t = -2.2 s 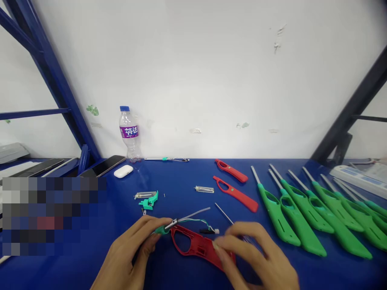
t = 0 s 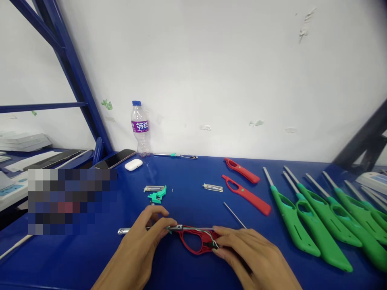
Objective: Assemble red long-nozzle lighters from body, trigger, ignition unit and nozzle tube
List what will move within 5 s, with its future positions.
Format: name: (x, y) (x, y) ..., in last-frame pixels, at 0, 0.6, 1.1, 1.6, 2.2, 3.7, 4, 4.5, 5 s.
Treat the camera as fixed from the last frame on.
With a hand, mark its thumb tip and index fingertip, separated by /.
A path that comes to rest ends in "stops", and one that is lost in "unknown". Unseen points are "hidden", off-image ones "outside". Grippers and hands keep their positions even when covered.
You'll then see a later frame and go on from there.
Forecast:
metal nozzle tube with green collar and wired igniter: (169, 229) (171, 229) (169, 230) (169, 230) (162, 230) (142, 230) stops
green plastic trigger: (154, 197) (154, 197) (154, 197) (154, 197) (154, 197) (152, 197) (174, 199) (191, 232) (197, 242)
clear plastic gas tank: (213, 188) (213, 188) (213, 188) (213, 188) (210, 187) (206, 199) stops
left hand: (167, 226)/(178, 225) (160, 230)/(176, 227) (158, 228)/(172, 225) (158, 229)/(173, 228) (160, 231)/(173, 221) (153, 197)/(155, 191) (171, 204)/(177, 199) (186, 242)/(189, 243) (189, 245)/(197, 244)
right hand: (220, 247)/(213, 246) (224, 242)/(216, 247) (224, 242)/(213, 244) (223, 245)/(213, 236) (216, 190)/(206, 186) (223, 252)/(212, 239) (227, 243)/(213, 239) (226, 245)/(213, 240) (225, 246)/(212, 241)

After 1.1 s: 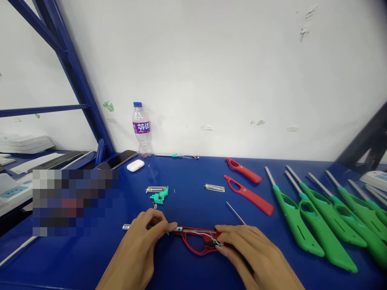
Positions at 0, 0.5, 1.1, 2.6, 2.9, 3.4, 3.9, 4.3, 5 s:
metal nozzle tube with green collar and wired igniter: (172, 230) (171, 231) (165, 231) (145, 230) stops
green plastic trigger: (157, 198) (157, 198) (157, 198) (154, 198) (176, 199) (194, 233) (200, 242) stops
clear plastic gas tank: (215, 188) (215, 188) (212, 187) (208, 199) stops
left hand: (161, 229)/(175, 226) (160, 230)/(176, 228) (163, 231)/(176, 222) (155, 197)/(157, 192) (173, 205)/(180, 200) (188, 242)/(192, 243) (192, 246)/(200, 245) (192, 244)/(205, 239) (193, 247)/(202, 242)
right hand: (226, 242)/(216, 244) (226, 246)/(216, 236) (218, 190)/(208, 186) (226, 252)/(215, 239) (230, 243)/(215, 239) stops

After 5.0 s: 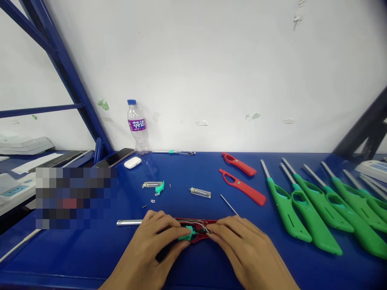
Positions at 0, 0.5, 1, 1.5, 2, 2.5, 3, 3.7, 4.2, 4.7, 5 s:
metal nozzle tube with green collar and wired igniter: (135, 222) (132, 223) (133, 223) (137, 224) (138, 225) (138, 226) (136, 227) (139, 221) (136, 230) (135, 231) (134, 236)
open red lighter body half: (201, 230) (201, 231) (202, 229) (204, 231) (204, 230) (204, 231) (203, 232) (202, 233) (201, 242) stops
green plastic trigger: (189, 234) (188, 232) (189, 227) (193, 232) (194, 234) (194, 235) (193, 234) (195, 233) stops
left hand: (184, 237)/(193, 232) (178, 228)/(186, 225) (174, 228)/(185, 223) (179, 229)/(192, 227) (175, 232)/(190, 230) (174, 232)/(189, 231) (177, 229)/(190, 229) (177, 225)/(191, 225) (182, 229)/(193, 228) stops
right hand: (218, 233)/(205, 230) (217, 233)/(205, 232) (217, 234)/(205, 230) (215, 236)/(206, 235) (215, 237)/(206, 238) (216, 238)/(206, 238) (215, 241)/(205, 237) (222, 236)/(206, 238) (221, 237)/(206, 236) (219, 238)/(207, 237) (217, 238)/(206, 236)

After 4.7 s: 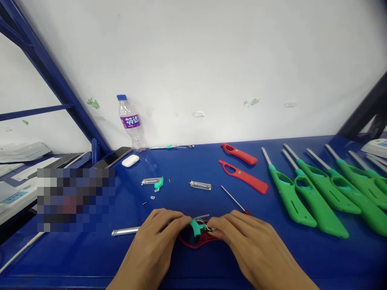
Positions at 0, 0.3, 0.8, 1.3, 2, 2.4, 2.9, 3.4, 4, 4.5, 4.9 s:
metal nozzle tube with green collar and wired igniter: (132, 230) (132, 235) (132, 233) (129, 233) (128, 233) (129, 232) (130, 233) (162, 231) (163, 232) (135, 238) (135, 238)
clear plastic gas tank: (201, 185) (201, 185) (201, 185) (201, 185) (201, 185) (201, 185) (201, 185) (201, 185) (201, 185) (201, 185) (193, 186)
left hand: (180, 224)/(194, 221) (181, 225)/(195, 222) (191, 235)/(200, 227) (190, 236)/(199, 229) (190, 236)/(198, 229) (190, 235)/(202, 222) (189, 237)/(201, 223) (160, 230)/(172, 219) (161, 231)/(175, 220) (148, 220)/(156, 202) (151, 196)/(151, 193)
right hand: (220, 231)/(209, 231) (218, 231)/(207, 229) (215, 234)/(212, 239) (222, 236)/(207, 231) (218, 234)/(212, 237) (214, 232)/(212, 242) (212, 237)/(210, 239) (212, 240)/(204, 217) (211, 239)/(202, 223) (208, 213)/(200, 206) (192, 189)/(196, 188)

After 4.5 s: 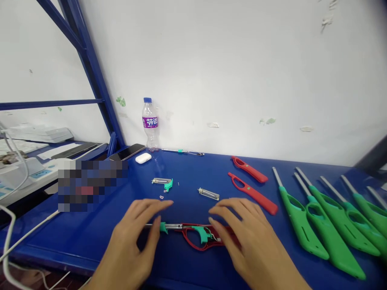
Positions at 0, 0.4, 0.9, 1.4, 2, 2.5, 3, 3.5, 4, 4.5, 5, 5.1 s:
clear plastic gas tank: (209, 194) (203, 192) (205, 192) (210, 186) (197, 194) (191, 199) (193, 200) (215, 191) (282, 196) (222, 224) stops
small metal valve lever: (161, 197) (162, 192) (163, 185) (175, 182) (186, 193) (186, 199) (188, 202) (205, 192) (262, 189) (219, 219) stops
left hand: (161, 216)/(170, 201) (162, 194)/(161, 192) (162, 186)/(161, 190) (173, 183)/(179, 183) (183, 190)/(185, 195) (185, 191)/(188, 202) (180, 197)/(178, 222) (187, 195)/(193, 206) (214, 225)/(220, 230) (207, 220)/(216, 227) (207, 223)/(219, 225) (207, 222)/(219, 225)
right hand: (219, 221)/(211, 213) (202, 195)/(206, 194) (215, 194)/(201, 187) (208, 191)/(201, 185) (201, 196)/(189, 194) (205, 199)/(188, 197) (206, 198)/(190, 201) (217, 194)/(206, 190) (276, 205)/(266, 192) (233, 231)/(219, 221) stops

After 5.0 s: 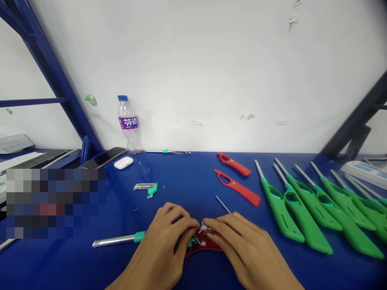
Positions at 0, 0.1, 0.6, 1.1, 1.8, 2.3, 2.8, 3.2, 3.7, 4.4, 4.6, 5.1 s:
metal nozzle tube with green collar and wired igniter: (138, 237) (139, 237) (139, 237) (140, 236) (140, 237) (143, 237) (142, 238) (146, 230) (146, 231) (146, 231) (142, 232) (163, 230)
clear plastic gas tank: (207, 227) (207, 227) (207, 228) (208, 231) (208, 229) (209, 233) (210, 231) (213, 233) (211, 233) stops
left hand: (192, 227)/(205, 228) (192, 227)/(205, 228) (192, 228)/(203, 232) (191, 228)/(203, 236) (190, 224)/(198, 234) (189, 228)/(200, 239) (197, 235)/(205, 235) (202, 244)/(209, 229) (201, 242)/(208, 230) (202, 244)/(208, 229) (197, 242)/(204, 215) (160, 228)/(168, 235)
right hand: (217, 235)/(204, 224) (218, 235)/(205, 224) (218, 237)/(204, 223) (219, 240)/(203, 225) (218, 235)/(208, 228) (222, 238)/(209, 232) (221, 235)/(209, 229) (225, 231)/(210, 228) (221, 235)/(206, 226) (225, 234)/(206, 226) (217, 242)/(206, 223) (211, 246)/(205, 228)

